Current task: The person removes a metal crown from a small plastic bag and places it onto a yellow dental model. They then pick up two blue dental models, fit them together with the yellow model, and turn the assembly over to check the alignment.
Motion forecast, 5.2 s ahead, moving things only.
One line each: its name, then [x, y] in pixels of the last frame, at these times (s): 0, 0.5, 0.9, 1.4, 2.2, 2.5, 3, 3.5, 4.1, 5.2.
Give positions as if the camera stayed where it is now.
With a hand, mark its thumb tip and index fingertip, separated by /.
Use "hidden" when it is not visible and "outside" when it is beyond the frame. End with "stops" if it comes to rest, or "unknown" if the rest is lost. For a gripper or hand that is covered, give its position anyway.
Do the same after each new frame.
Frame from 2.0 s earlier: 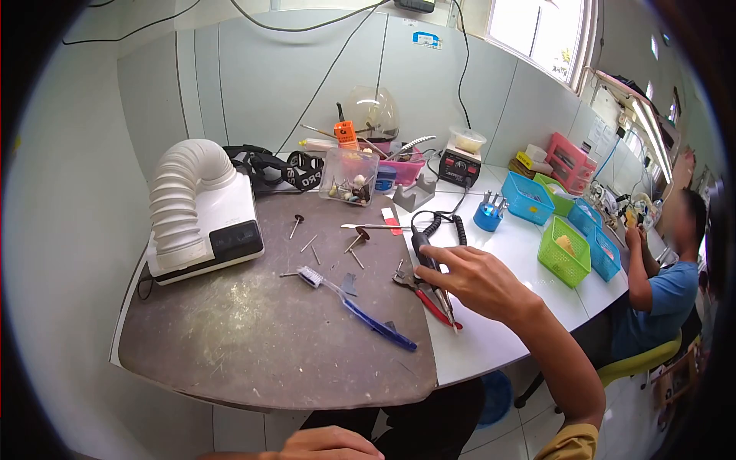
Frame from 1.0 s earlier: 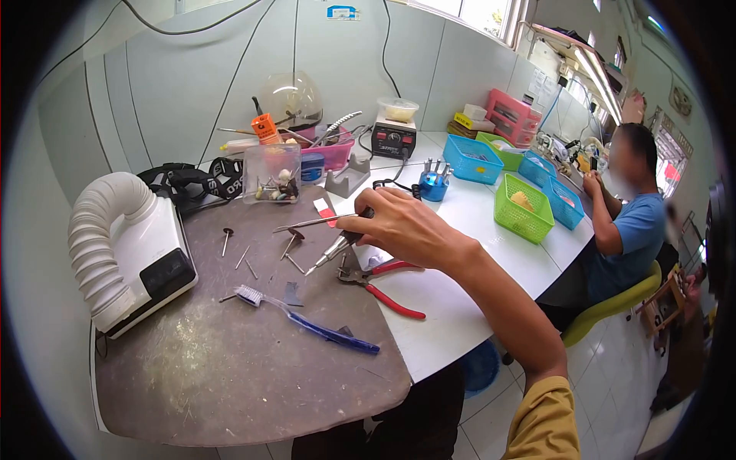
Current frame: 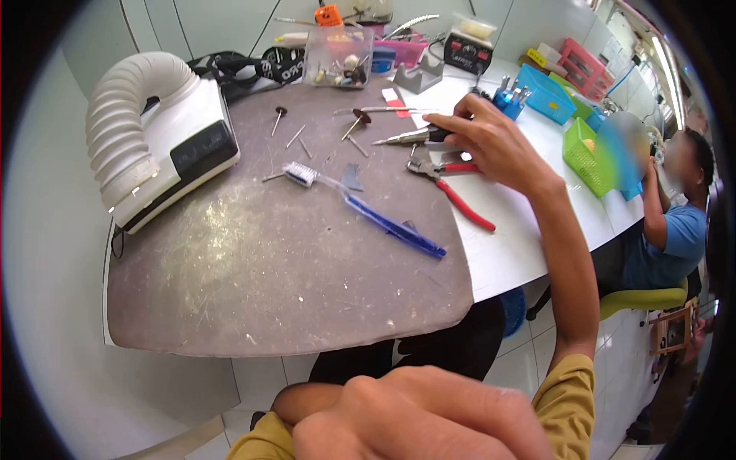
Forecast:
black rotary handpiece: [430, 135] [427, 135] [418, 137] [419, 142] [445, 144] stops
thin metal carving tool: [382, 110] [382, 110] [382, 110] [382, 110] [382, 110] [382, 110] [375, 113] [408, 103] [348, 164] [346, 208]
blue toothbrush: [366, 209] [366, 209] [366, 209] [385, 233] [378, 195] [373, 191] [377, 192] [355, 176] stops
left hand: outside [381, 455]/[391, 445] [374, 295]/[416, 287] [366, 226]/[402, 204] [366, 202]/[375, 185] [362, 191]/[373, 177] [365, 197]/[380, 181] [328, 121]/[313, 70] [325, 155]/[330, 167] [319, 209]/[320, 218]
right hand: [456, 135]/[428, 112] [451, 142]/[445, 117] [450, 146]/[445, 121] [452, 143]/[445, 106] [472, 112]/[469, 91] [471, 71]/[466, 66] [398, 106]/[394, 105] [428, 110]/[421, 98] [395, 173]/[363, 145] [393, 208]/[357, 183]

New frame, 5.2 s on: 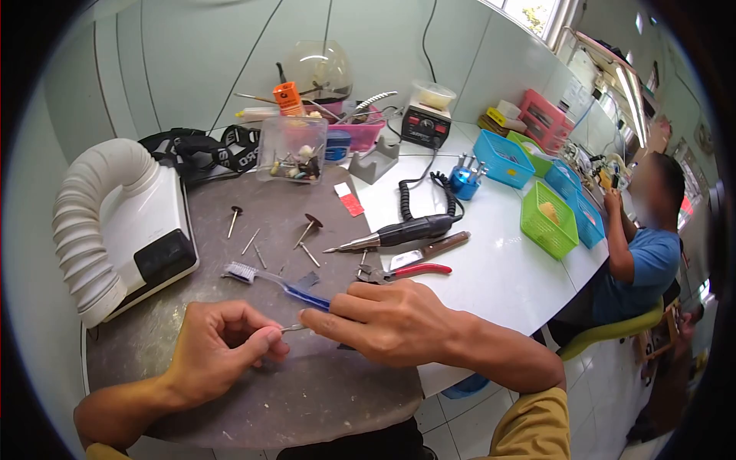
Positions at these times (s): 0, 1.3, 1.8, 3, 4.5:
thin metal carving tool: [299, 328] [282, 324] [296, 292] [337, 286] [337, 286]
left hand: [275, 329]/[276, 334] [256, 322]/[256, 328] [240, 304]/[240, 309] [247, 310]/[243, 315] [260, 304]/[245, 330]
right hand: [343, 323]/[307, 307] [337, 324]/[312, 305] [356, 300]/[339, 280] [394, 267]/[398, 250] [529, 158]/[531, 151]

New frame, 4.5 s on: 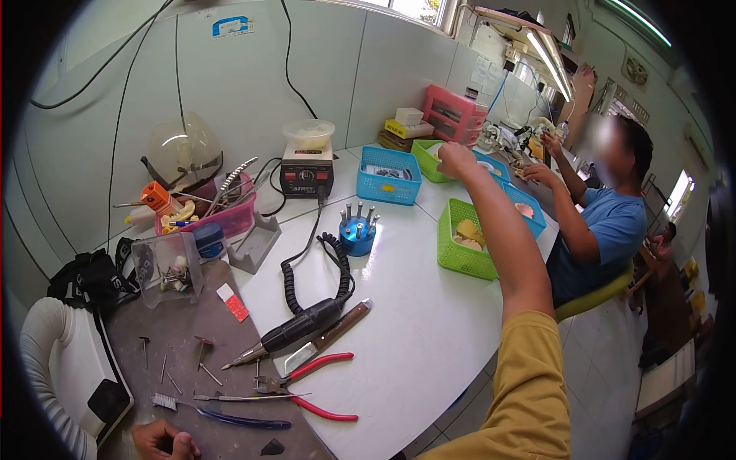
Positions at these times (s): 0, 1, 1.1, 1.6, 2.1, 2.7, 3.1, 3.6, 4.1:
green basket with paper sheet and yellow model: [435, 160] [443, 263] [434, 299] [438, 315] [429, 300] [420, 280] stops
green basket with yellow model: [466, 239] [466, 239] [466, 239] [466, 239] [466, 239] [476, 240] [481, 241] [488, 253] [490, 254]
left hand: [186, 431]/[186, 451] [189, 431]/[186, 448] [189, 432]/[186, 448] [187, 430]/[182, 448] [184, 428]/[178, 442] [184, 428]/[176, 439] [183, 428]/[176, 438] [184, 427]/[175, 438] [183, 428]/[172, 433]
right hand: [440, 166]/[441, 156] [487, 319]/[499, 307] [478, 355]/[487, 347] [468, 376]/[467, 371] [449, 353]/[458, 346] [495, 262]/[501, 244] [486, 272]/[496, 258] [487, 283]/[494, 265] [525, 229]/[528, 225]

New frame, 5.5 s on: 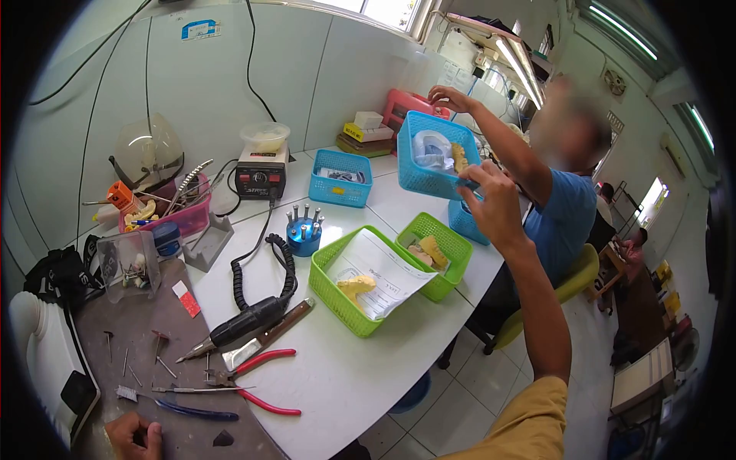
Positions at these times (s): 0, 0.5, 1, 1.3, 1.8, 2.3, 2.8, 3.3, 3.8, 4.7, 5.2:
blue basket with dental models: [438, 156] [415, 314] [352, 371] [355, 361] [342, 358] stops
pale blue upper dental model: [435, 162] [435, 162] [435, 162] [435, 162] [435, 162] [344, 308] [273, 317] [166, 420] [176, 408] [157, 433] [160, 429]
larger clear plastic bag with writing: hidden hidden hidden hidden hidden hidden hidden hidden hidden [294, 320] [335, 319]
left hand: [152, 426]/[147, 431] [154, 426]/[144, 439] [250, 459]/[240, 458] [306, 419]/[318, 391] [289, 384]/[305, 358] [288, 378]/[290, 331] [240, 377]/[263, 331] [140, 434]/[143, 382] [137, 430]/[145, 383] [146, 431]/[144, 402] [148, 418]/[145, 401]
right hand: [461, 187]/[462, 175] [466, 372]/[467, 367] [397, 421]/[384, 417] [381, 415]/[373, 405] [379, 362]/[380, 343] [353, 368]/[351, 340] [313, 366]/[299, 341] [334, 335]/[335, 307] [315, 347]/[306, 340] [312, 277]/[314, 267] [354, 292]/[353, 288]

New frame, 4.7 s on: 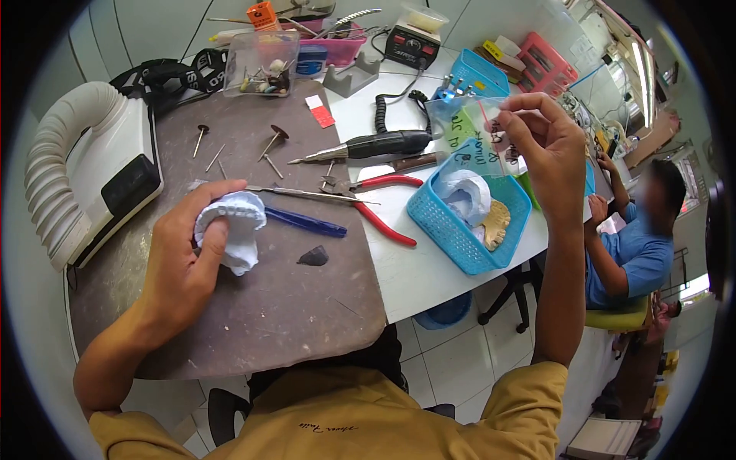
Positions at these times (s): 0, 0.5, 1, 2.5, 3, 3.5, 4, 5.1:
larger clear plastic bag with writing: [474, 138] [494, 160] [493, 179] stops
small clear zip bag with writing: [456, 215] [456, 215] [456, 215] [355, 238] [344, 271] [342, 259] [338, 261] [351, 248]
small metal crown: hidden hidden hidden [341, 277] [313, 295] hidden hidden hidden
left hand: [221, 223]/[239, 185] [229, 210]/[232, 193] [225, 189]/[219, 169] [332, 268]/[334, 256] [301, 274]/[319, 255] [310, 284]/[297, 278] [314, 279]/[310, 287] [298, 275]/[292, 262]
right hand: [502, 110]/[500, 106] [511, 148]/[515, 143] [485, 191]/[484, 178] [357, 262]/[355, 250] [349, 248]/[341, 254] [344, 261]/[343, 262] [325, 277]/[335, 270] [335, 249]/[342, 245]

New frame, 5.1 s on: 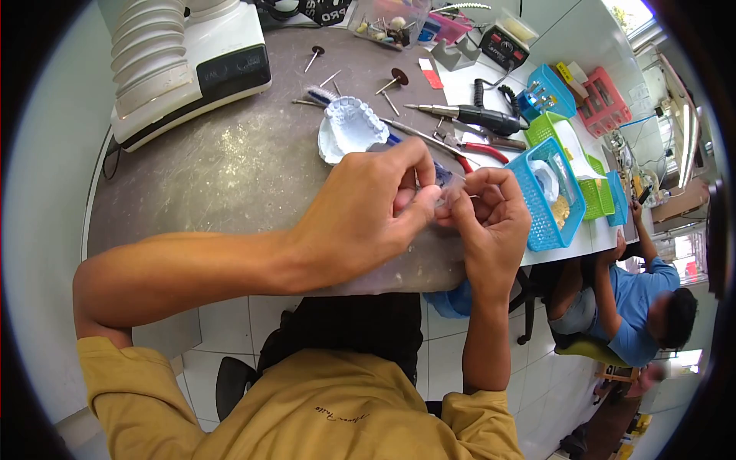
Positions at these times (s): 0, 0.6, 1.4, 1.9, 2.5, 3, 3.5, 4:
small clear zip bag with writing: [444, 198] [443, 189] [436, 187] [432, 190] [429, 184] [427, 181] [431, 179] [429, 119]
small metal crown: hidden hidden hidden [437, 194] [440, 193] [439, 197] [441, 212] [450, 198]
left hand: [426, 194]/[421, 182] [414, 190]/[426, 145] [420, 196]/[425, 167] [424, 192]/[421, 191] [436, 195]/[430, 192] [434, 194]/[424, 182] [425, 189]/[421, 148] [425, 128]/[419, 100]
right hand: [453, 185]/[459, 183] [471, 188]/[466, 182] [466, 189]/[458, 181] [456, 192]/[450, 180] [449, 200]/[452, 183] [436, 206]/[444, 187] [443, 207]/[451, 192] [480, 195]/[485, 169]

